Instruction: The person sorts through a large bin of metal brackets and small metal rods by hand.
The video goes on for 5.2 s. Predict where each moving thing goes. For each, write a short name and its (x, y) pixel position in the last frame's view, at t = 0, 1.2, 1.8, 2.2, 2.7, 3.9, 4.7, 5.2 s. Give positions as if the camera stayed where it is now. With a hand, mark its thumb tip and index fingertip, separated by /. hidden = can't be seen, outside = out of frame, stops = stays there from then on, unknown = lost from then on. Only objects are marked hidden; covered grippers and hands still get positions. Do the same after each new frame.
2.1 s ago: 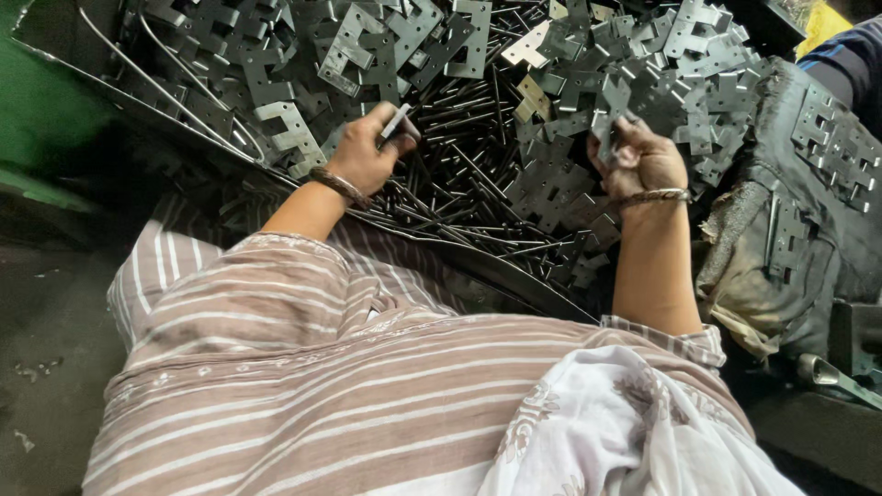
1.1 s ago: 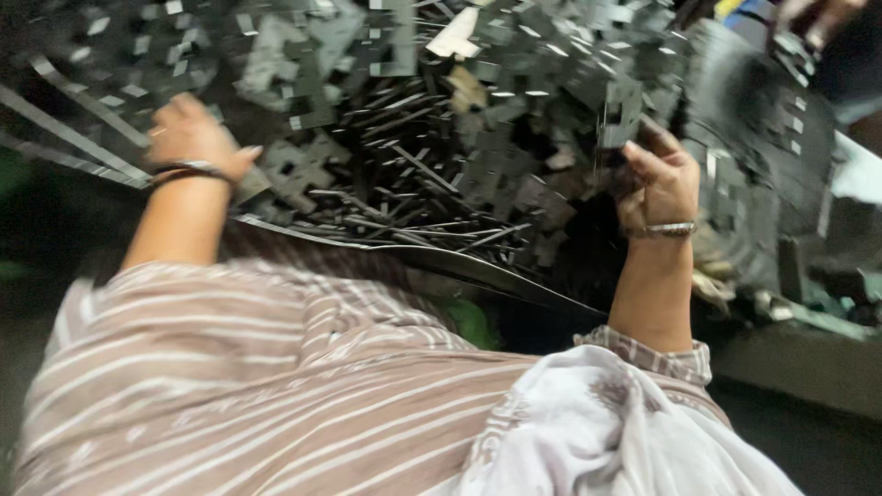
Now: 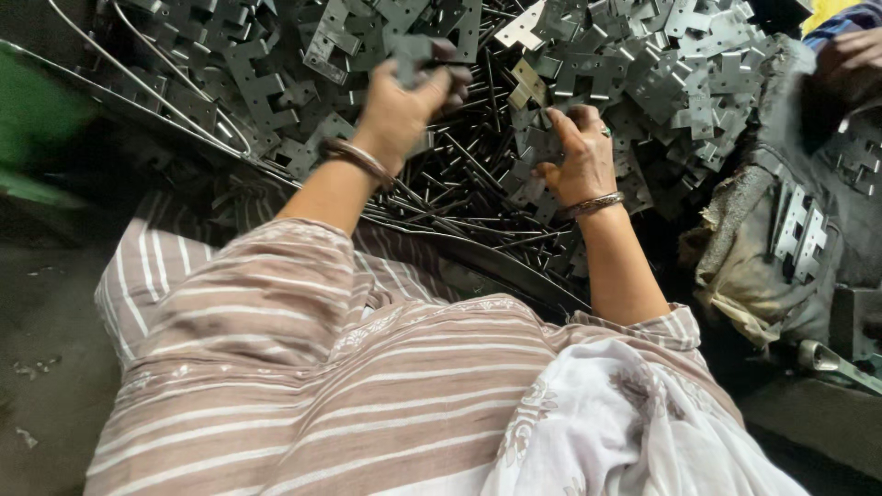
notched steel hinge leaf: (416, 61) (430, 165) (694, 166) (745, 191) (810, 222) hidden hidden hidden
notched steel hinge leaf: (546, 145) (505, 152) (701, 165) (751, 192) (814, 225) hidden hidden hidden
notched steel hinge leaf: hidden hidden (376, 130) (390, 146) (465, 167) (307, 88) (478, 170) (677, 157)
notched steel hinge leaf: hidden hidden hidden hidden (550, 187) (587, 134) (497, 161) (701, 163)
left hand: (451, 73)/(456, 53) (449, 137)/(467, 131) (398, 177)/(370, 136) (368, 174)/(353, 146) (436, 140)/(443, 123) (348, 102)/(345, 98) (472, 180)/(444, 144) (360, 157)/(325, 117)
right hand: (537, 173)/(548, 109) (508, 159)/(522, 108) (673, 177)/(692, 138) (842, 256)/(856, 232) (563, 184)/(572, 131) (590, 169)/(608, 150) (500, 191)/(502, 147) (690, 186)/(713, 151)

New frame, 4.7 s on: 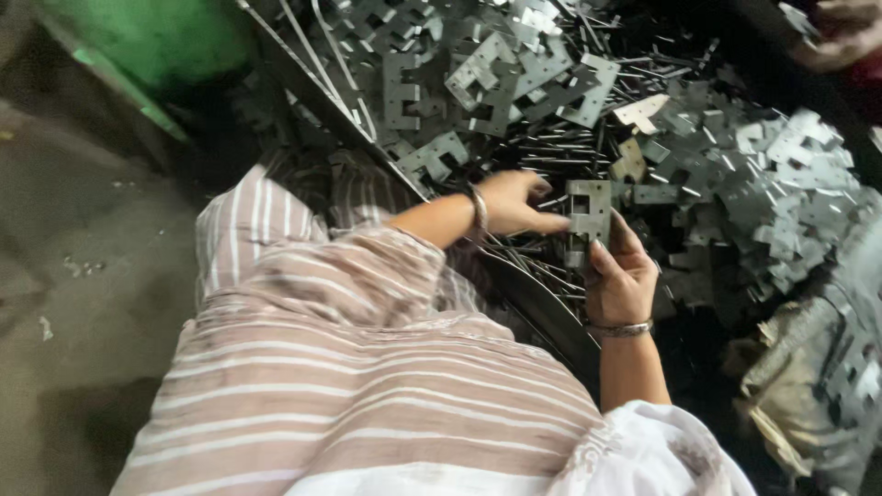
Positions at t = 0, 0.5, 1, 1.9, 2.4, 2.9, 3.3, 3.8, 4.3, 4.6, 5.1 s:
notched steel hinge leaf: (577, 220) (767, 267) outside hidden hidden hidden hidden hidden hidden hidden hidden
notched steel hinge leaf: (598, 218) (790, 279) outside hidden hidden hidden hidden hidden hidden hidden hidden
notched steel hinge leaf: hidden hidden (518, 188) (541, 215) (541, 215) (541, 215) (541, 215) hidden hidden hidden hidden
notched steel hinge leaf: hidden hidden hidden (661, 124) (558, 140) (532, 152) (539, 194) (713, 230) (827, 325) outside outside
notched steel hinge leaf: hidden hidden hidden hidden (661, 244) (692, 237) (657, 223) (720, 238) (833, 332) outside outside
notched steel hinge leaf: hidden hidden hidden hidden hidden hidden hidden hidden (570, 212) (547, 185) (562, 213)
left hand: (566, 228)/(545, 190) (462, 179)/(445, 137) (514, 187)/(516, 176) (539, 145)/(541, 98) (515, 155)/(517, 151) (495, 174)/(497, 169) (516, 175)/(531, 173) (587, 242)/(588, 223) (529, 229)/(551, 196) (532, 179)/(545, 149) (541, 211)/(547, 203)
right hand: (593, 244)/(605, 207) (774, 297)/(805, 272) (874, 363)/outside (689, 283)/(714, 248) (642, 251)/(676, 230) (705, 255)/(716, 248) (630, 249)/(643, 228) (645, 260)/(651, 231) (874, 367)/outside (641, 259)/(665, 218) (648, 237)/(662, 215)

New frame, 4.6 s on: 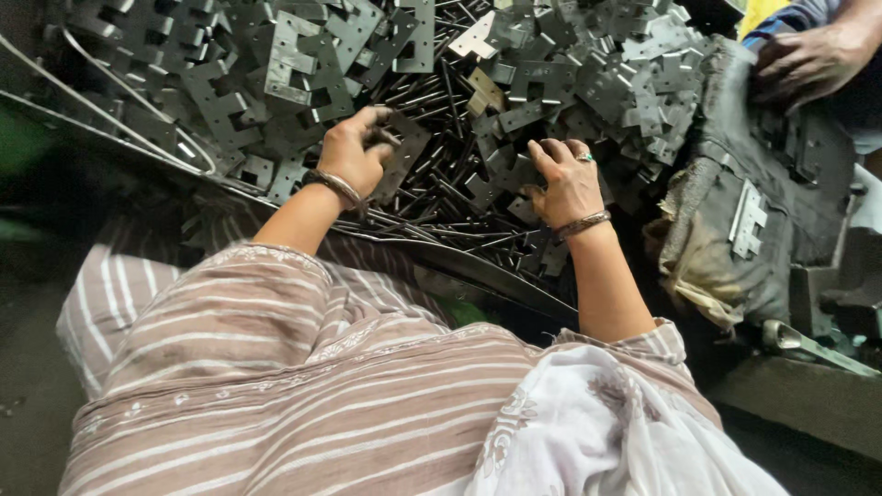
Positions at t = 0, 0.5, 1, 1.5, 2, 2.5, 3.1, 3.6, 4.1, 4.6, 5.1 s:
notched steel hinge leaf: (397, 154) (423, 177) (405, 194) (298, 129) (415, 172) (510, 184) (549, 163) (790, 213) (763, 227) (763, 227) hidden
notched steel hinge leaf: hidden (533, 159) (532, 170) (535, 175) (425, 171) (535, 180) (572, 160) (796, 215) (769, 230) (769, 230) hidden
notched steel hinge leaf: hidden hidden hidden hidden hidden hidden (375, 66) (378, 84) (380, 104) (475, 192) (384, 110)
notched steel hinge leaf: hidden hidden hidden hidden hidden hidden hidden hidden hidden (567, 156) (572, 192)
left hand: (392, 149)/(393, 112) (416, 177)/(421, 166) (423, 196)/(421, 195) (316, 90)/(335, 94) (464, 173)/(452, 176) (319, 59)/(219, 1) (354, 86)/(329, 67) (443, 216)/(438, 219) (381, 93)/(397, 93) (459, 188)/(459, 187) (427, 115)/(430, 115)
right hand: (530, 189)/(536, 141) (530, 164)/(535, 138) (565, 147)/(570, 139) (545, 171)/(541, 129) (455, 216)/(447, 162) (539, 204)/(541, 163) (553, 196)/(554, 153) (763, 237)/(803, 206) (513, 189)/(529, 150) (566, 166)/(563, 144) (576, 165)/(569, 156)

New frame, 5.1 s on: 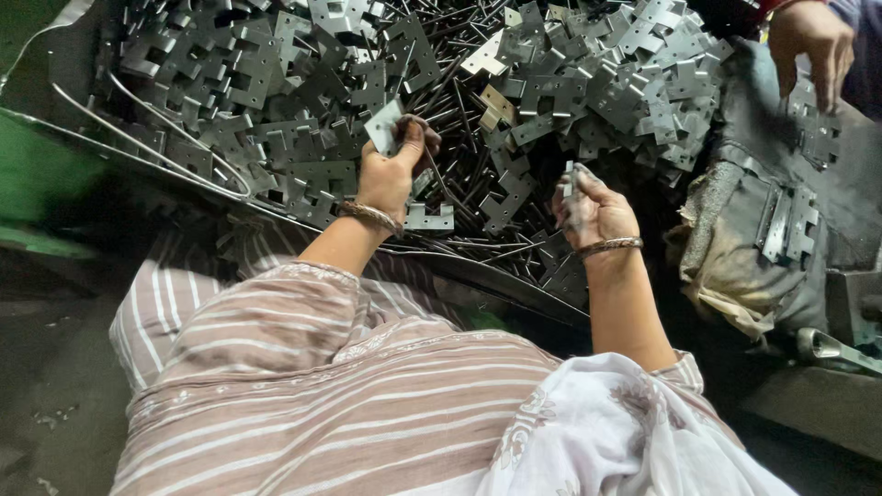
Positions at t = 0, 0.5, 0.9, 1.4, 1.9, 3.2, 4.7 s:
notched steel hinge leaf: (386, 128) (457, 191) (565, 198) (805, 213) hidden hidden hidden
notched steel hinge leaf: (571, 196) (480, 191) (640, 206) (805, 220) (805, 220) hidden hidden
notched steel hinge leaf: hidden hidden (452, 211) (506, 185) (459, 192) (439, 190) hidden
notched steel hinge leaf: hidden hidden hidden hidden (518, 187) (459, 209) hidden
left hand: (429, 129)/(432, 128) (473, 188)/(494, 192) (438, 229)/(437, 216) (481, 180)/(489, 160) (449, 187)/(451, 180) (450, 177)/(470, 193) (414, 146)/(420, 93)
right hand: (582, 167)/(576, 158) (486, 231)/(476, 180) (832, 205)/(872, 174) (552, 202)/(573, 150) (516, 212)/(536, 159) (464, 233)/(457, 194) (516, 189)/(536, 161)

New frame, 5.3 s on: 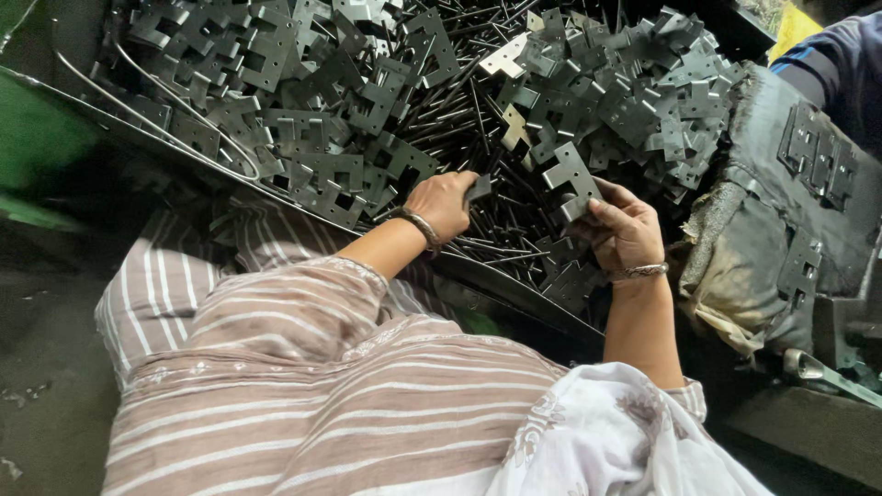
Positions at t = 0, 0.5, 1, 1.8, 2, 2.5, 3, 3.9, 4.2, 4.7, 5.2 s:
notched steel hinge leaf: (477, 187) (471, 181) (697, 185) (774, 247) (774, 247) (774, 247) (774, 247) hidden hidden hidden hidden
notched steel hinge leaf: (572, 183) (497, 201) (707, 185) (782, 250) (782, 250) (782, 250) (782, 250) hidden hidden hidden hidden
notched steel hinge leaf: hidden hidden hidden (472, 141) (437, 95) (456, 184) (411, 133) (442, 183) (503, 187) (872, 199) (795, 211)
notched steel hinge leaf: hidden hidden hidden hidden hidden (569, 200) (574, 200) (468, 208) (520, 181) (879, 201) (805, 215)
left hand: (462, 198)/(471, 180) (487, 176)/(503, 178) (455, 187)/(456, 155) (450, 112)/(441, 99) (434, 141)/(447, 88) (446, 181)/(442, 182) (427, 153)/(413, 141) (441, 152)/(462, 166) (497, 197)/(483, 162) (439, 152)/(436, 137) (425, 94)/(434, 97)
right hand: (592, 201)/(587, 178) (506, 227)/(511, 192) (715, 204)/(715, 181) (592, 223)/(596, 188) (599, 221)/(595, 193) (578, 207)/(598, 174) (567, 207)/(570, 198) (477, 230)/(487, 192) (528, 201)/(529, 167) (835, 235)/outside (590, 283)/(621, 230)

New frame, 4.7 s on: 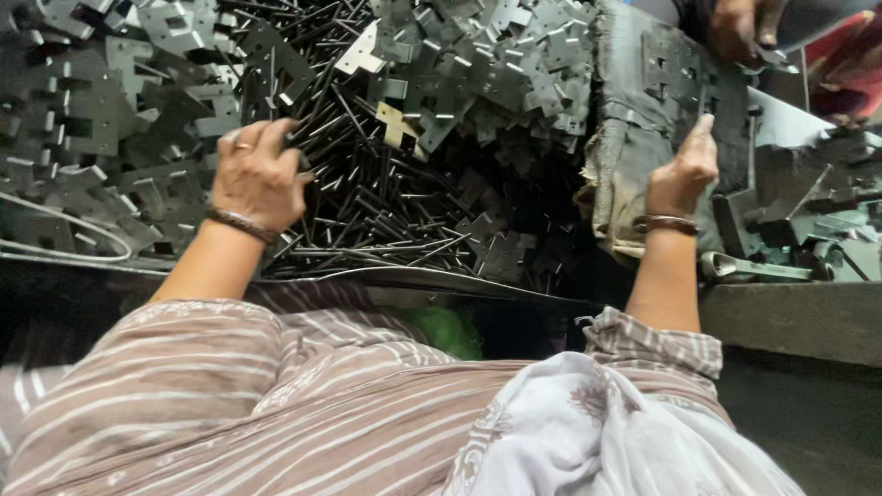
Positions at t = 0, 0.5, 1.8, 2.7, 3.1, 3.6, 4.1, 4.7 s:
notched steel hinge leaf: (703, 117) (647, 144) hidden hidden hidden hidden hidden hidden
notched steel hinge leaf: (708, 117) (656, 145) hidden hidden hidden hidden hidden hidden
notched steel hinge leaf: hidden (247, 172) (345, 240) (295, 218) (357, 202) (445, 187) (476, 178) hidden
notched steel hinge leaf: hidden hidden (462, 146) (419, 189) (372, 194) (457, 183) (490, 177) hidden
notched steel hinge leaf: hidden hidden hidden hidden hidden hidden (237, 215) (327, 179)
left hand: (303, 179)/(295, 165) (240, 136)/(257, 133) (326, 235)/(332, 235) (325, 202)/(328, 186) (394, 228)/(346, 188) (207, 265)/(209, 201) (221, 234)/(215, 197) (330, 205)/(306, 182)
right hand: (686, 155)/(711, 109) (500, 259)/(513, 200) (457, 155)/(460, 138) (425, 200)/(420, 156) (392, 228)/(373, 170) (466, 201)/(451, 166) (505, 185)/(491, 151) (615, 125)/(639, 94)

